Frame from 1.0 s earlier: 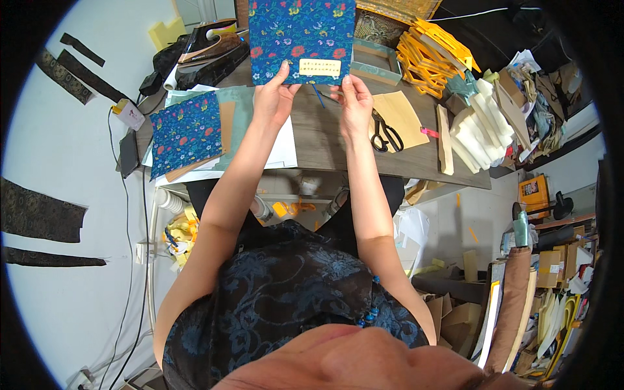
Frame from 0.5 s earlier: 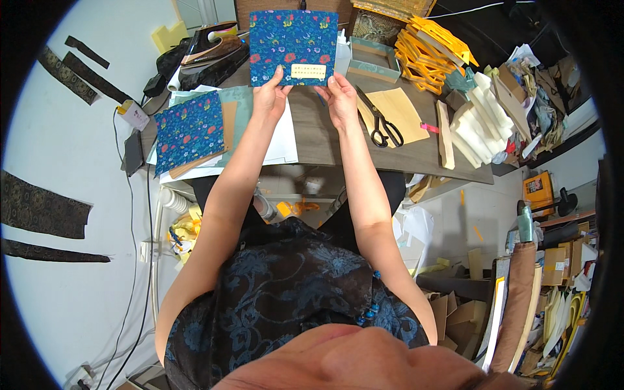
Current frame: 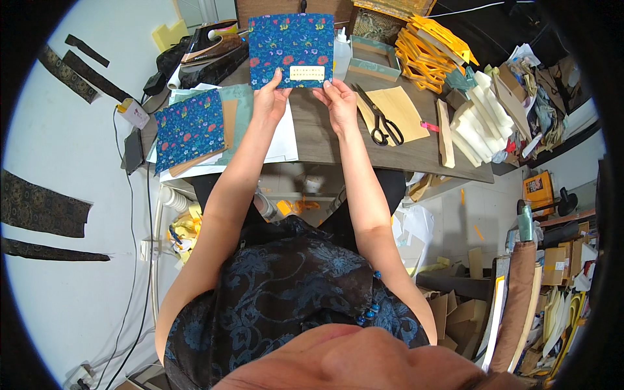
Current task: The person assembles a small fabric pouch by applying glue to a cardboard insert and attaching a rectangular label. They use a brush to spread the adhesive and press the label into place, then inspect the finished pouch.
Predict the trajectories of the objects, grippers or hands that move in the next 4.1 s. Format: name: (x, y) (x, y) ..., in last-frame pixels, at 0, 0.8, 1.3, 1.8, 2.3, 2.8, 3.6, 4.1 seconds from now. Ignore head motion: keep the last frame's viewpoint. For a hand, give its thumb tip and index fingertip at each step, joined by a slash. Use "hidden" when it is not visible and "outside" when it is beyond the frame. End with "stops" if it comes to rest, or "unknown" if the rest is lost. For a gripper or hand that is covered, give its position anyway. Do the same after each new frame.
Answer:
blue floral fabric-covered cardboard panel with label: (291, 51) (294, 52) (292, 54) (305, 53) (282, 117) stops
left hand: (280, 70)/(276, 61) (284, 78)/(288, 76) (284, 82)/(284, 79) (287, 105)/(288, 104) (213, 156)/(215, 154) (269, 150)/(269, 151) (308, 161)/(304, 140) (299, 164)/(296, 143)
right hand: (328, 82)/(323, 78) (326, 84)/(323, 79) (324, 86)/(323, 81) (338, 79)/(337, 76) (322, 144)/(313, 130) (340, 120)/(342, 119) (322, 136)/(305, 125) (310, 159)/(301, 132)

